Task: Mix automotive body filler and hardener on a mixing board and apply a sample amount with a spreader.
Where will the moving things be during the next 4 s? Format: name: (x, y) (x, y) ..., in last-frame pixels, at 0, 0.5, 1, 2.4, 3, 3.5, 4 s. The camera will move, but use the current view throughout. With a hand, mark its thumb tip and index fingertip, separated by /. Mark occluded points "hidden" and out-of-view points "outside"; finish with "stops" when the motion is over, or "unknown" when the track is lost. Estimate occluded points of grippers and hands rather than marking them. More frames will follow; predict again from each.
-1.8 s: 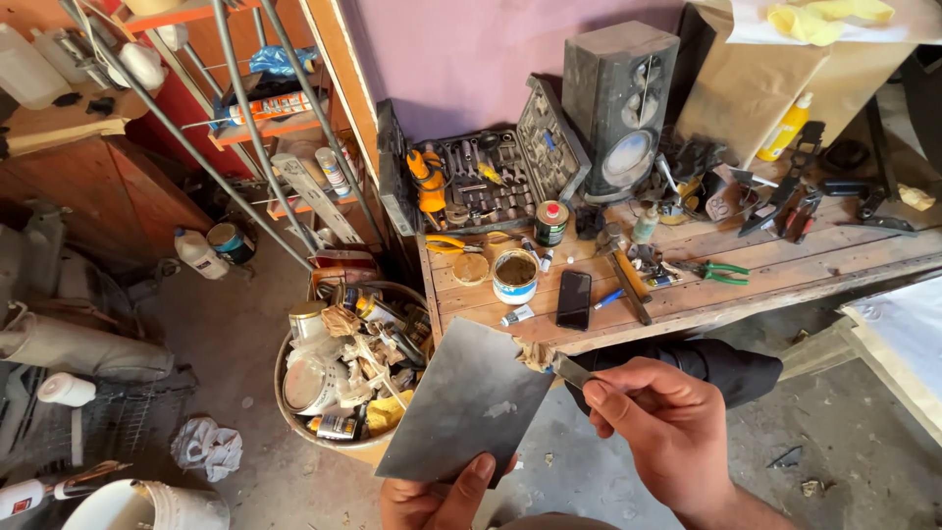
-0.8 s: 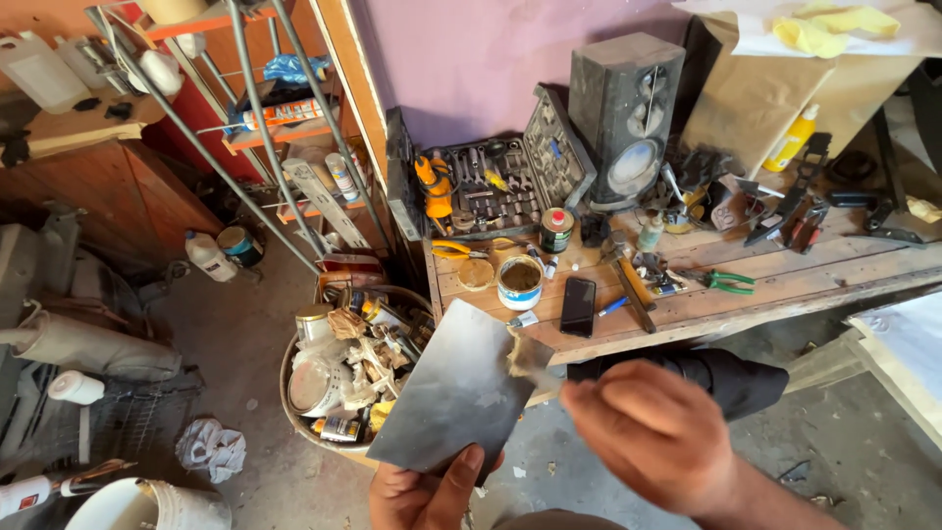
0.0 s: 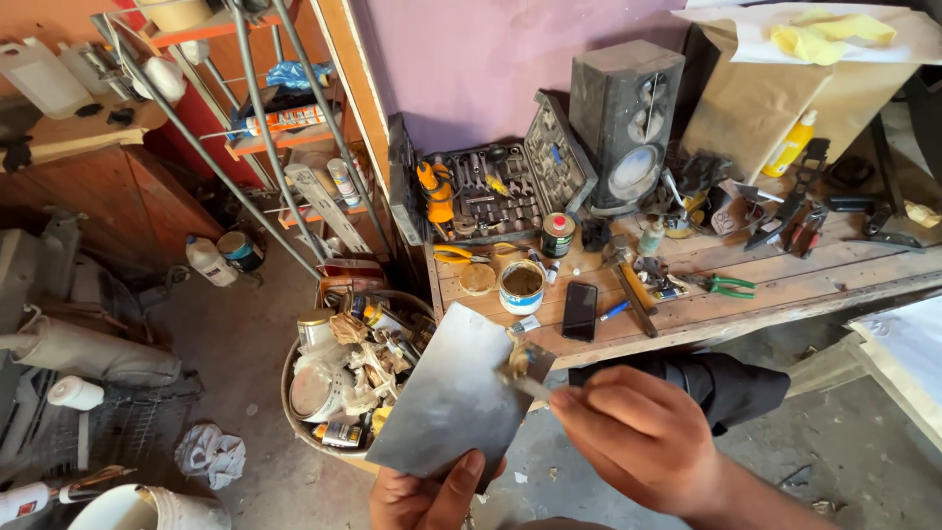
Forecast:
small narrow metal spreader: (536, 390) (548, 377) (555, 390) (535, 409) (543, 393) (517, 384) (527, 367)
right hand: (563, 400)/(560, 391) (573, 391)/(568, 384) (584, 394)/(579, 391) (571, 421)/(568, 412) (565, 396)/(571, 401) (550, 401)/(550, 404) (546, 385)/(547, 389)

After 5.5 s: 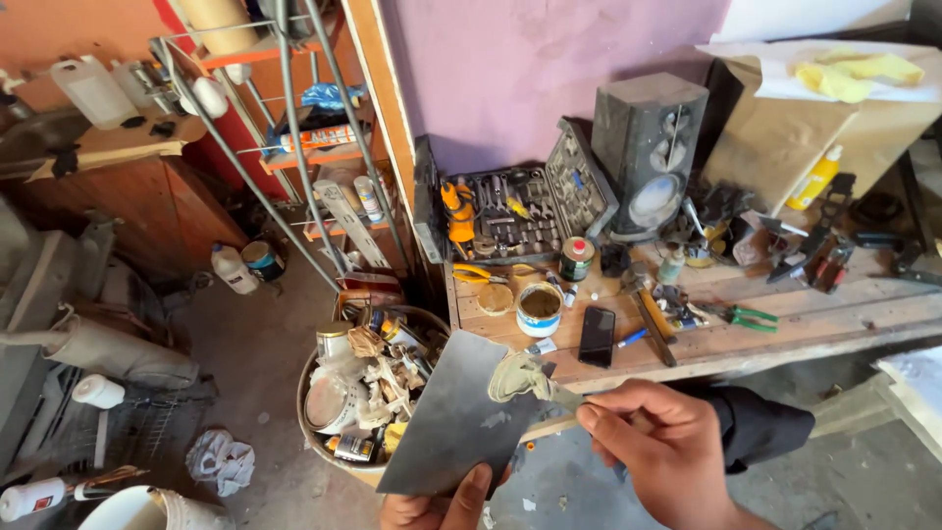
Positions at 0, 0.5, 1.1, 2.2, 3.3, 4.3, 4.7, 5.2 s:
small narrow metal spreader: (568, 399) (555, 387) (539, 409) (558, 378) (545, 394) (528, 424) (557, 410) (549, 399)
right hand: (592, 420)/(594, 415) (563, 414)/(568, 401) (567, 440)/(553, 419) (576, 408)/(567, 393) (572, 422)/(564, 404) (558, 443)/(556, 432) (575, 414)/(578, 414) (574, 426)/(565, 407)

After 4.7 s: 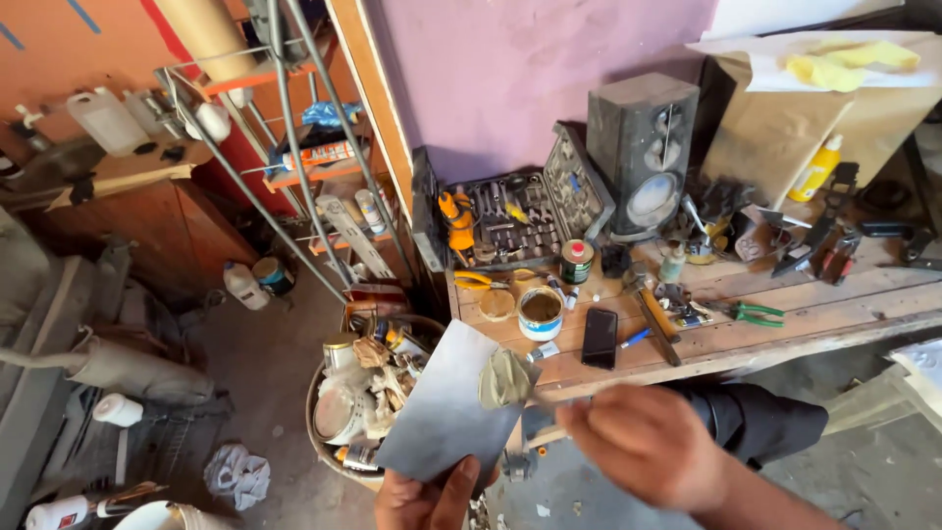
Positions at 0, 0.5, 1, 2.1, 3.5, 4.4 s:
rectangular metal mixing board: (458, 402) (459, 406) (454, 401) (482, 403) (486, 409) (453, 392)
small narrow metal spreader: (546, 408) (538, 397) hidden (581, 387) (596, 432) (615, 409)
left hand: (470, 472)/(439, 424) (471, 474)/(445, 426) (462, 463)/(438, 417) (477, 473)/(464, 409) (477, 471)/(465, 413) (466, 461)/(436, 405)
right hand: (564, 410)/(566, 411) (564, 423)/(555, 405) (597, 414)/(600, 406) (596, 413)/(611, 399) (632, 425)/(614, 423) (644, 433)/(652, 416)

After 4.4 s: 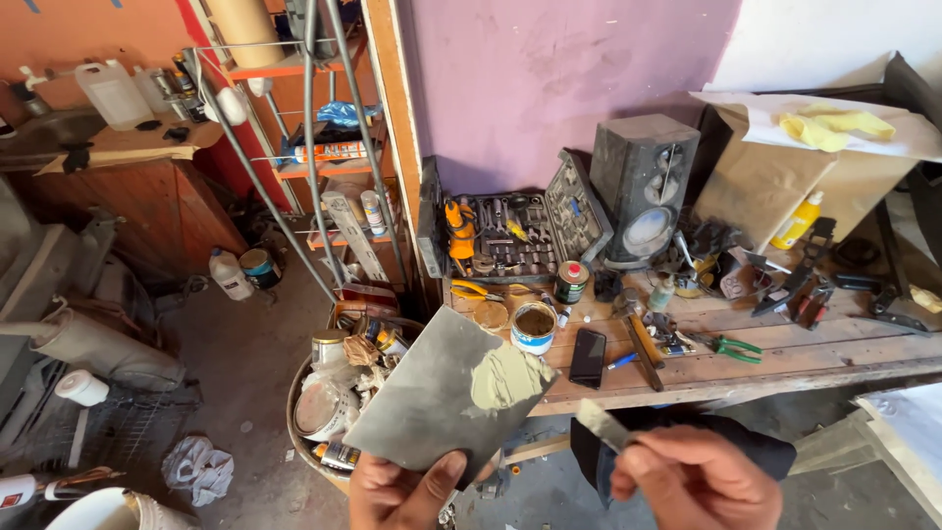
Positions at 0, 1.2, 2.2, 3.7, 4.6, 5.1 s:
rectangular metal mixing board: (450, 397) (467, 407) (465, 375) (450, 381) (460, 379) (463, 382)
small narrow metal spreader: (606, 428) (562, 385) (516, 395) (520, 408) (506, 415) (529, 388)
left hand: (457, 467)/(432, 410) (474, 481)/(462, 430) (459, 443)/(447, 400) (445, 444)/(434, 407) (458, 445)/(445, 408) (457, 452)/(445, 414)
right hand: (633, 454)/(642, 438) (579, 409)/(582, 398) (545, 427)/(531, 399) (549, 431)/(531, 405) (542, 441)/(523, 416) (560, 430)/(538, 404)

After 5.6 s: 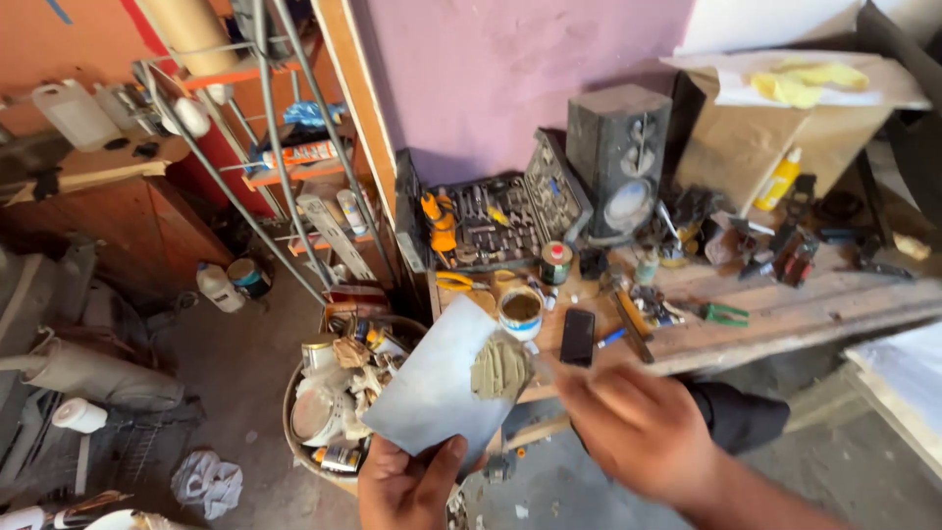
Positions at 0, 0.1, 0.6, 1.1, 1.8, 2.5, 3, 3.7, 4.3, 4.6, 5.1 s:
rectangular metal mixing board: (449, 381) (447, 379) (444, 384) (446, 383) (468, 388) (459, 373) (447, 373) (482, 391) stops
small narrow metal spreader: (543, 367) (532, 389) (551, 377) (574, 369) (523, 377) (525, 379) (541, 373) (574, 381) (586, 345) (584, 382) (595, 438)
left hand: (454, 448)/(433, 402) (451, 450)/(429, 404) (450, 455)/(427, 407) (453, 456)/(422, 402) (473, 452)/(453, 408) (466, 445)/(447, 404) (457, 441)/(433, 395) (463, 461)/(460, 397) (462, 484)/(458, 409) (468, 474)/(457, 396) (472, 466)/(467, 388)
right hand: (568, 408)/(550, 389) (569, 433)/(543, 409) (584, 423)/(564, 399) (604, 386)/(601, 383) (550, 390)/(547, 379) (547, 399)/(546, 394) (568, 393)/(566, 386) (585, 404)/(602, 388) (615, 370)/(618, 354) (624, 383)/(611, 367) (626, 423)/(608, 418)

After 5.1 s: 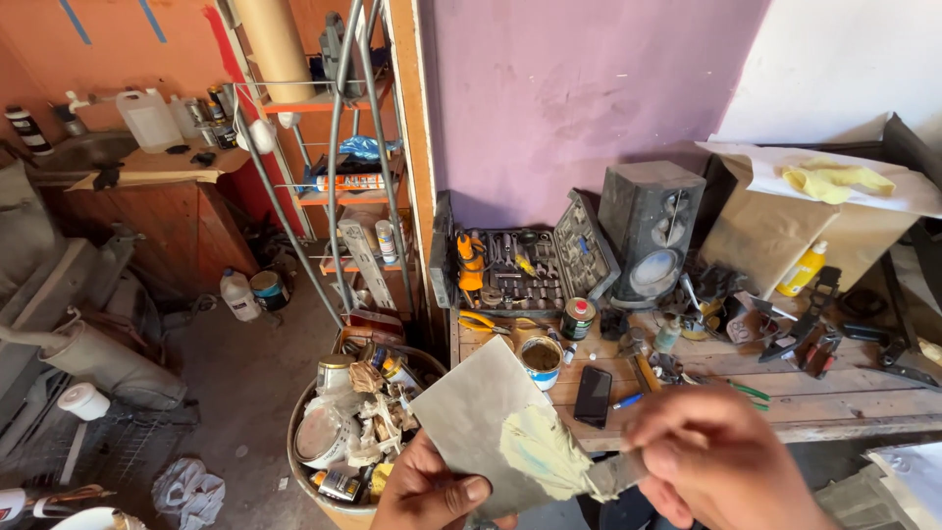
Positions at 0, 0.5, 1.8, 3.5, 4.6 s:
small narrow metal spreader: (618, 473) (594, 459) hidden (548, 419) (581, 378)
left hand: (485, 495)/(488, 418) (490, 498)/(491, 429) (487, 497)/(489, 420) (516, 451)/(508, 408) unknown
right hand: (649, 462)/(632, 455) (620, 441)/(620, 443) (594, 457)/(595, 442) (560, 446)/(560, 447) (594, 400)/(598, 399)

